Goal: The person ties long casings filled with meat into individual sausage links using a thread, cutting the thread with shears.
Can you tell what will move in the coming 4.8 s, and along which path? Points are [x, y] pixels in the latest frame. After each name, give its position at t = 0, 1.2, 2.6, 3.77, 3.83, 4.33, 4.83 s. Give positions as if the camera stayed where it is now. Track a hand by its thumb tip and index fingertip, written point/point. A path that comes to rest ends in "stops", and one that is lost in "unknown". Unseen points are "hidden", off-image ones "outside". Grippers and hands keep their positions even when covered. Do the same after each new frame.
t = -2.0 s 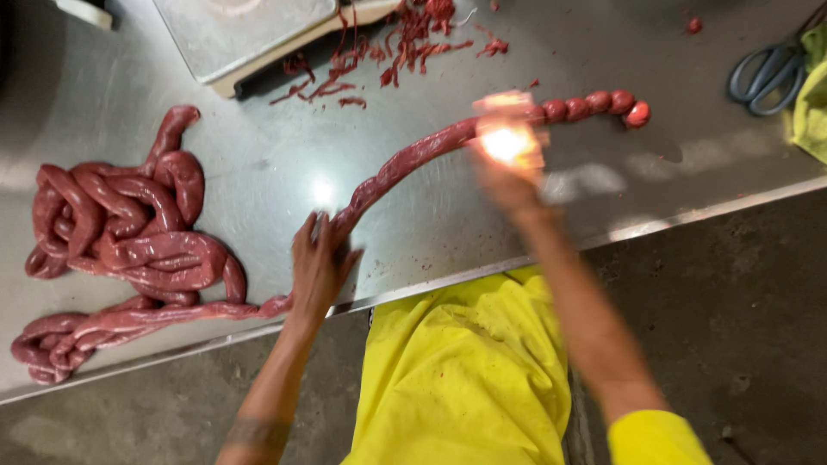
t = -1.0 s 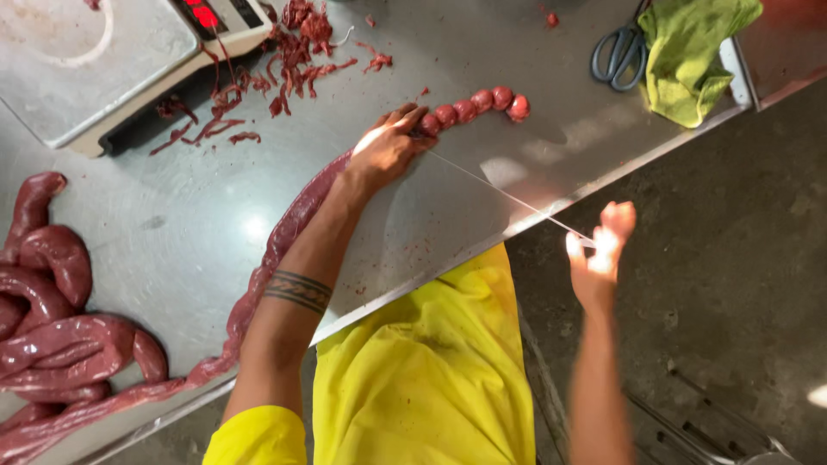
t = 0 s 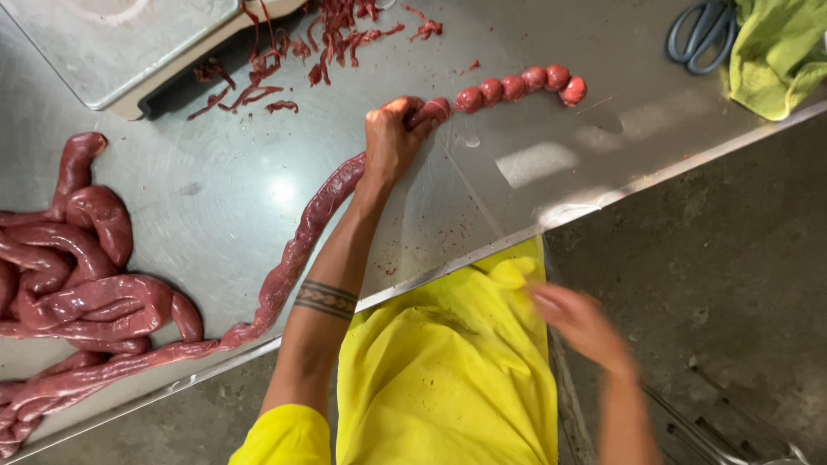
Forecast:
string of tied sausage links: [439, 110] [450, 129] [431, 127] [453, 116] [455, 115] [459, 116] [445, 120]
long meat-filled casing: [252, 329] [265, 345] [258, 345] [260, 336] [257, 333] [264, 337] [253, 339]
white thread: [491, 220] [480, 175] [574, 257] [594, 318] [587, 338] [572, 230] [637, 278]
left hand: [430, 123]/[422, 105] [423, 148]/[401, 98] [384, 153]/[375, 139] [372, 164]/[374, 142] [377, 166]/[387, 146] [366, 191]/[358, 150] [365, 178]/[379, 162]
right hand: [536, 308]/[526, 280] [505, 97]/[508, 42] [612, 350]/[605, 318] [692, 411]/[667, 396] [703, 448]/[676, 425] [717, 102]/[727, 69] [722, 369]/[703, 359]

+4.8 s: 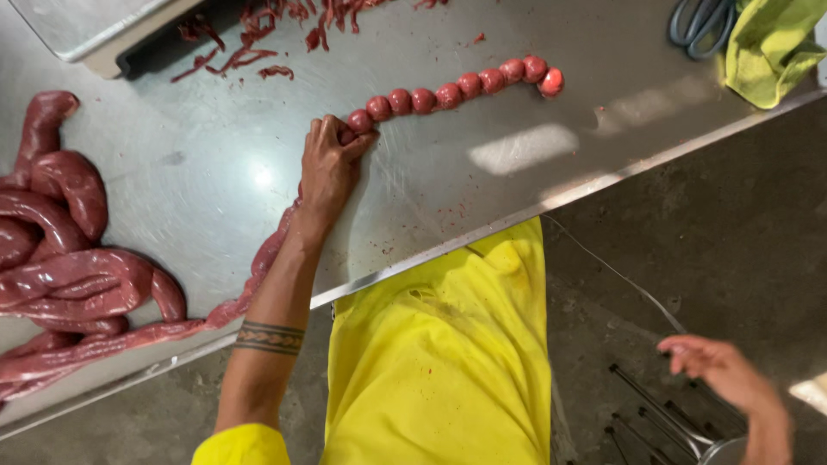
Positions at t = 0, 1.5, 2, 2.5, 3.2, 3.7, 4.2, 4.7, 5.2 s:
string of tied sausage links: [448, 96] [453, 101] [446, 92] [428, 108] [427, 69] [435, 78] [440, 106] [429, 113] [414, 99]
long meat-filled casing: [230, 313] [226, 310] [229, 307] [223, 305] [200, 253] [216, 253] [208, 273] [193, 266] [189, 264]
white thread: [614, 271] [586, 213] [469, 231] [549, 268] [489, 167] [542, 157] [553, 176] [564, 195] [394, 190]
left hand: [359, 149]/[375, 133] [342, 193]/[334, 146] [327, 174]/[315, 156] [335, 181]/[346, 164] [311, 112]/[309, 121] [345, 172]/[340, 182] [322, 164]/[320, 172] [322, 191]/[314, 163] [334, 167]/[315, 137]
right hand: [685, 360]/[668, 350] [733, 263]/[769, 236] [430, 288]/[414, 249] [665, 290]/[661, 268] [576, 245]/[588, 235] [696, 121]/[704, 106] [568, 305]/[562, 270] [766, 220]/[794, 192] [404, 302]/[390, 246]

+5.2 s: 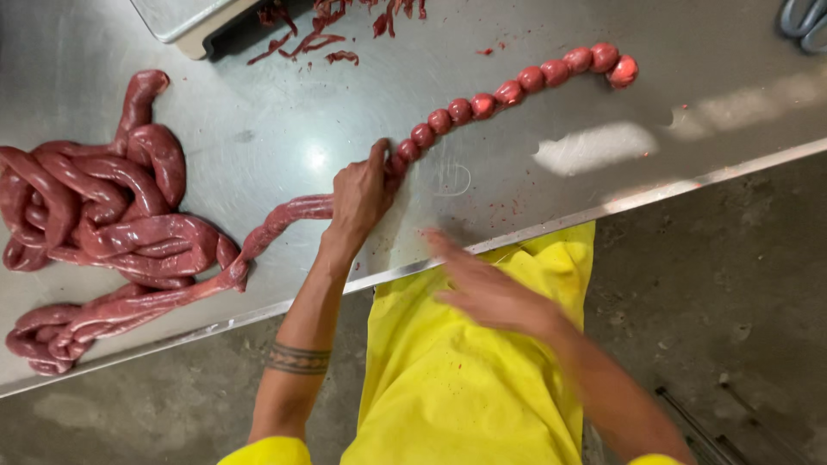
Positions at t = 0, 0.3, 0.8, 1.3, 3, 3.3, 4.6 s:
string of tied sausage links: [483, 105] [504, 107] [477, 125] [508, 98] hidden hidden hidden
long meat-filled casing: [258, 240] [280, 238] [273, 248] [273, 241] [293, 241] [293, 241] [410, 220]
white thread: [455, 191] [629, 351] [616, 241] [578, 189] [581, 174] [564, 174] [760, 186]
grey-handled shears: [805, 19] [805, 19] [805, 19] [767, 66] hidden hidden outside
left hand: [400, 164]/[385, 134] [398, 141]/[396, 122] [382, 185]/[369, 172] [377, 197]/[373, 194] unknown
right hand: [452, 301]/[445, 244] [723, 439]/[710, 422] [778, 112]/[787, 108] [724, 118]/[725, 116] [717, 106]/[732, 96] [667, 102]/[670, 89] outside

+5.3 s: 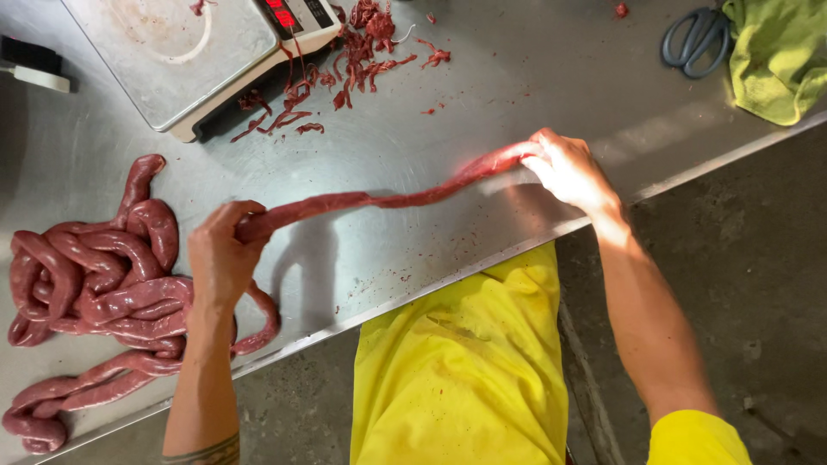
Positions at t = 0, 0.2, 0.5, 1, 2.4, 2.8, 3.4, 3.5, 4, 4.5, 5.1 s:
long meat-filled casing: [304, 209] [297, 196] [281, 208] [300, 200] [268, 211] [260, 212] [260, 212] [260, 212] [262, 216] [273, 232] [275, 233]
white thread: [601, 220] [571, 223] [524, 228] [548, 252] [570, 241] [592, 265] [520, 243] [517, 241] [500, 228] stops
small pricking pin: hidden hidden hidden hidden hidden hidden hidden [329, 116] [397, 204] [354, 183] [395, 186]
left hand: [270, 230]/[263, 207] [298, 221]/[275, 183] [520, 273]/[541, 274] [502, 220]/[495, 217] [483, 217]/[483, 210] unknown
right hand: [529, 160]/[536, 147] [530, 208]/[526, 205] [559, 308]/[548, 308] [575, 278]/[573, 248] [618, 256]/[609, 246] [667, 274]/[661, 268] [590, 197]/[588, 187] [489, 186]/[479, 179] [432, 199]/[429, 197] [367, 184]/[369, 185] [417, 175]/[416, 179]

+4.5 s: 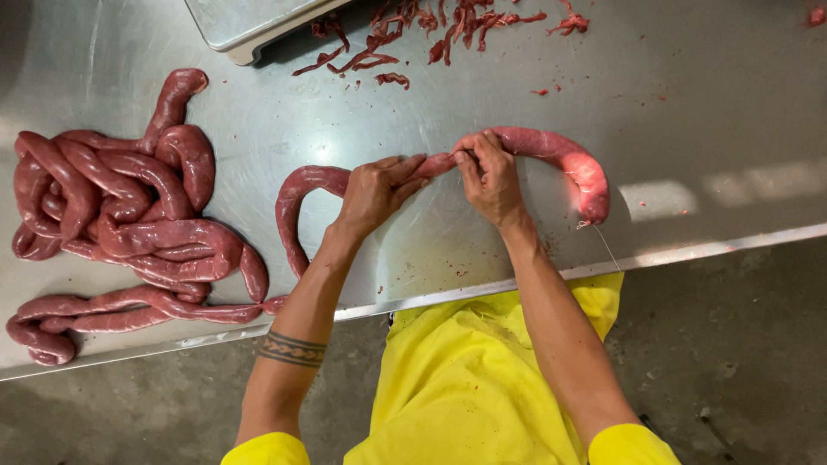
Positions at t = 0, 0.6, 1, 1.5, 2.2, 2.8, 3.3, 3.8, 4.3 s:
long meat-filled casing: [323, 178] [333, 185] [345, 185] [343, 191] [385, 190] [362, 189] [352, 155] [377, 209] [361, 257]
small pricking pin: [461, 158] [536, 188] [487, 157] [518, 193] [601, 215] [564, 195] [479, 85] outside outside
left hand: [425, 183]/[421, 159] [436, 197]/[421, 165] [449, 181]/[448, 159] [448, 188]/[447, 160] [563, 217]/[570, 190] [534, 187]/[547, 174] outside [328, 218]/[311, 207] [469, 178]/[462, 139]
right hand: [459, 152]/[459, 154] [529, 161]/[525, 163] [475, 154]/[474, 156] [519, 171]/[519, 171] [588, 214]/[584, 211] [565, 181]/[569, 170] [566, 176]/[584, 151] [584, 177]/[582, 165] [482, 151]/[501, 102]

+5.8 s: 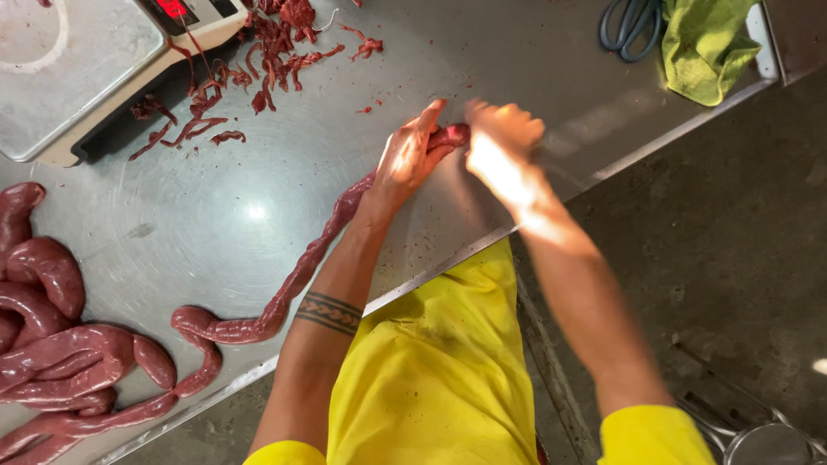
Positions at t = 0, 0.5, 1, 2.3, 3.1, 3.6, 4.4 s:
long meat-filled casing: [295, 282] [249, 332] [280, 330] [276, 327] [252, 333] [261, 323] [271, 295]
white thread: hidden [537, 270] [520, 183] [480, 195] [464, 178] [521, 278] [518, 146]
left hand: [446, 144]/[441, 102] [445, 157]/[458, 139] [429, 160]/[423, 111] [392, 178]/[385, 149] [384, 197]/[370, 142] [383, 180]/[384, 160] [406, 162]/[412, 131]
right hand: [492, 141]/[501, 110] [621, 370]/[611, 365] [519, 135]/[521, 101] [390, 234]/[394, 166] [541, 169]/[560, 133] [607, 359]/[594, 347] [515, 198]/[530, 179]

